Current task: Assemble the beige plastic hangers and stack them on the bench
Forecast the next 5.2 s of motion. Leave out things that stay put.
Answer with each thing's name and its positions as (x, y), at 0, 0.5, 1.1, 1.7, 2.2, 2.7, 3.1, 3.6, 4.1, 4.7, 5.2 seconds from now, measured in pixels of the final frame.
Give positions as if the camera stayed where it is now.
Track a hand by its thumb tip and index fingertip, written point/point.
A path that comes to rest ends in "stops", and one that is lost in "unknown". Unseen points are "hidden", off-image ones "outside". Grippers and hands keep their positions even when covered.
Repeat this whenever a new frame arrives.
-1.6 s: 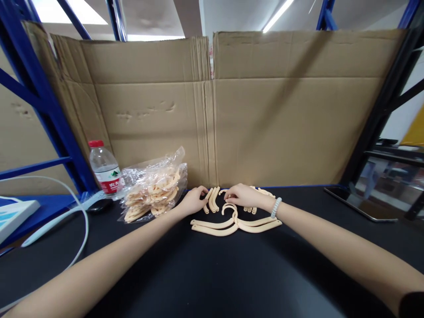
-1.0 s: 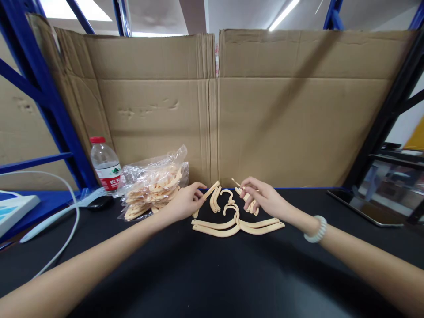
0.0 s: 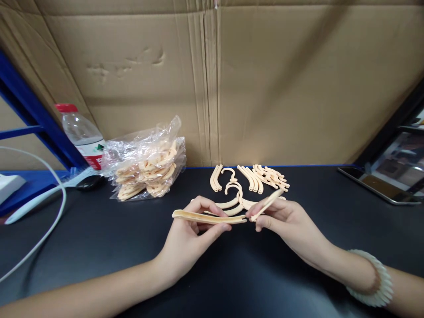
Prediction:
beige plastic hanger arm: (209, 218) (212, 230) (215, 240) (212, 217) (206, 215) (205, 214) (202, 214) (199, 218) (201, 222) (203, 226) (210, 230)
beige plastic hanger hook: (267, 204) (260, 206) (260, 211) (269, 211) (242, 196) (242, 194) (238, 192) (239, 198) (237, 207) (228, 223) (231, 228)
beige plastic hanger arm: (248, 177) (248, 177) (248, 177) (248, 177) (248, 177) (248, 177) (258, 186) (250, 186) (259, 204) (261, 208) (250, 217)
left hand: (228, 223)/(219, 216) (230, 232)/(226, 233) (236, 244)/(227, 248) (245, 244)/(235, 228) (243, 233)/(239, 230) (245, 232)/(238, 229) (241, 228)/(236, 225) (243, 235)/(237, 230) (245, 242)/(244, 239) (244, 251)/(241, 244) (246, 255)/(237, 251)
right hand: (254, 219)/(253, 218) (253, 226)/(249, 228) (248, 232)/(256, 236) (243, 239)/(250, 238) (253, 187)/(247, 188) (252, 189)/(248, 192) (271, 182)/(261, 178) (254, 214)/(252, 205) (245, 236)/(239, 230) (246, 236)/(244, 230) (246, 250)/(247, 245)

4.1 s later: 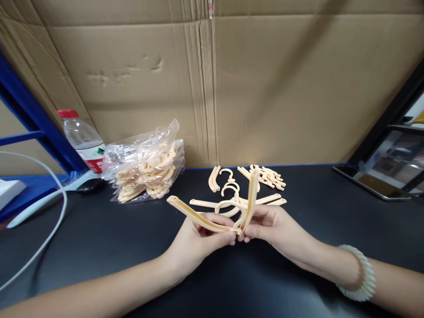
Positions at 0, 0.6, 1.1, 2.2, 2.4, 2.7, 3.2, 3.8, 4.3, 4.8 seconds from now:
beige plastic hanger arm: (200, 220) (202, 224) (208, 228) (214, 221) (219, 228) (217, 220) (218, 210) (217, 214) (216, 216) (212, 216)
beige plastic hanger hook: (233, 205) (226, 221) (228, 225) (244, 192) (239, 191) (237, 189) (236, 184) stops
beige plastic hanger arm: (252, 200) (254, 204) (245, 213) (264, 219) (265, 218) (262, 215) (260, 209) (260, 210) stops
left hand: (242, 237)/(240, 235) (241, 246)/(238, 239) (243, 249)/(235, 246) (212, 222)/(209, 219) (213, 229)/(212, 232) (210, 219)/(212, 221) (206, 210)/(214, 207) (207, 213)/(212, 213) (205, 211)/(211, 210) (211, 181)/(211, 178)
right hand: (241, 232)/(236, 227) (242, 231)/(240, 226) (242, 245)/(243, 240) (279, 215)/(280, 213) (277, 215)/(279, 215) (276, 211)/(276, 212) (272, 206)/(269, 205) (270, 209)/(267, 209) (267, 200)/(267, 202) (246, 175)/(239, 176)

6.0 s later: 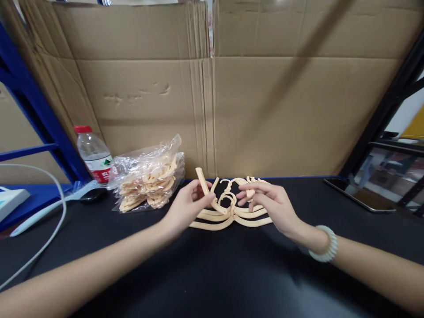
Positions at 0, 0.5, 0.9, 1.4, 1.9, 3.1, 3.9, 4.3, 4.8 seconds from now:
beige plastic hanger arm: (207, 193) (210, 219) (210, 219) (211, 224) (213, 230) (208, 219) (197, 222) stops
beige plastic hanger hook: (246, 190) (251, 203) (248, 204) (243, 201) (244, 207) (235, 206) (245, 217) (234, 207) (230, 208)
beige plastic hanger arm: (245, 188) (245, 188) (245, 188) (245, 188) (245, 188) (245, 188) (249, 188) (234, 186) (247, 198)
left hand: (215, 194)/(212, 189) (221, 226)/(213, 226) (221, 225)/(213, 225) (221, 231)/(218, 228) (225, 239)/(221, 236) (235, 235)/(233, 233) (230, 230)/(229, 224) (231, 234)/(227, 229) (233, 235)/(228, 233)
right hand: (250, 193)/(240, 190) (243, 219)/(245, 211) (241, 222)/(242, 223) (241, 224)/(238, 228) (238, 227)/(243, 233) (249, 196)/(246, 196) (259, 185)/(254, 184) (252, 197)/(247, 195) (239, 222)/(234, 220)

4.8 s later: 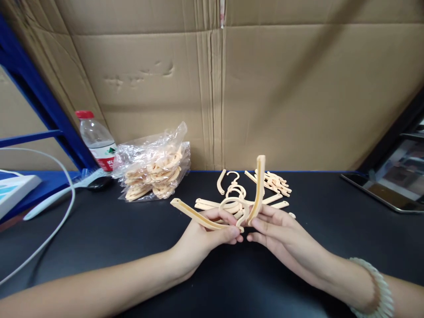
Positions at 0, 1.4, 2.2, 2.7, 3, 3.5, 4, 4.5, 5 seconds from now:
beige plastic hanger arm: (203, 213) (203, 213) (203, 213) (224, 216) (223, 214) (218, 215) (218, 215) (218, 215) hidden
beige plastic hanger arm: (272, 217) (272, 217) (272, 217) (265, 215) (264, 213) (267, 213) (267, 213) (267, 213) hidden
beige plastic hanger arm: (202, 220) (202, 218) (221, 234) (220, 222) (221, 221) (220, 222) (216, 220) (216, 220) hidden
beige plastic hanger hook: (240, 203) (242, 202) (248, 206) (244, 192) (244, 192) (243, 192) (243, 192) (243, 192) hidden
beige plastic hanger arm: (260, 193) (261, 202) (271, 233) (266, 221) (266, 220) (270, 222) (270, 222) (270, 222) hidden
beige plastic hanger arm: (220, 182) (220, 182) (220, 182) (220, 182) (220, 182) (220, 182) (220, 181) (210, 171) (221, 212)
beige plastic hanger hook: (236, 173) (236, 173) (236, 173) (236, 173) (236, 173) (236, 173) (236, 174) (237, 162) (275, 204)
left hand: (243, 232)/(238, 229) (241, 225)/(236, 226) (218, 236)/(213, 231) (213, 222)/(214, 222) (212, 219)/(215, 222) (209, 215)/(213, 217) (220, 180)/(216, 176) (216, 171)/(214, 169) (230, 219)/(226, 217)
right hand: (251, 219)/(245, 216) (251, 227)/(249, 216) (283, 229)/(284, 226) (281, 217)/(279, 217) (281, 218)/(277, 217) (274, 198)/(282, 203) (242, 176)/(235, 177) (240, 163)/(241, 165) (278, 197)/(265, 197)

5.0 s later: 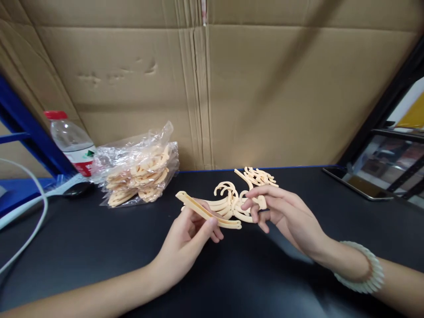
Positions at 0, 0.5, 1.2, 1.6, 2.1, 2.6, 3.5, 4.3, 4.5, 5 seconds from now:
beige plastic hanger arm: (206, 213) (206, 214) (206, 219) (204, 218) (204, 217) (205, 218) (205, 219) (205, 231) (207, 240) (206, 224)
beige plastic hanger hook: (255, 201) (249, 203) (242, 218) (277, 210) (277, 223) (250, 240) (251, 192) (254, 201) (253, 204) (255, 216)
left hand: (217, 219)/(213, 217) (218, 218)/(211, 216) (215, 224)/(213, 223) (215, 221)/(212, 219) (214, 222)/(210, 221) (215, 223)/(211, 221) (214, 221)/(210, 221) (215, 238)/(219, 233) (216, 243)/(222, 236) (218, 233)/(217, 229)
right hand: (262, 194)/(250, 195) (248, 214)/(250, 210) (254, 201)/(250, 210) (260, 202)/(254, 203) (263, 224)/(260, 211) (250, 221)/(252, 206) (251, 207)/(238, 216) (242, 227)/(241, 231) (240, 233)/(240, 232) (236, 236)/(242, 240)

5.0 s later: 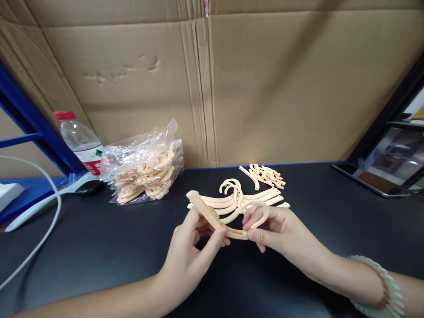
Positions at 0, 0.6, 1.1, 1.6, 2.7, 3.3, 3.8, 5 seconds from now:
beige plastic hanger arm: (213, 220) (214, 224) (213, 226) (209, 225) (204, 218) (202, 217) (202, 219) (209, 223)
beige plastic hanger hook: (264, 212) (235, 216) (233, 223) (252, 220) (237, 209) (233, 212) (224, 220) (233, 222)
beige plastic hanger arm: (252, 177) (252, 177) (251, 175) (246, 173) (236, 179) (251, 173) (259, 203) (248, 214)
left hand: (225, 229)/(225, 225) (241, 232)/(227, 233) (240, 230)/(224, 236) (243, 237)/(221, 233) (241, 236)/(223, 227) (240, 235)/(223, 228) (237, 238)/(224, 233) (242, 246)/(225, 239)
right hand: (244, 233)/(250, 236) (256, 198)/(254, 199) (253, 184)/(255, 189) (268, 169)/(264, 168) (258, 194)/(255, 190) (255, 201)/(252, 200) (243, 232)/(242, 228) (238, 248)/(239, 244)

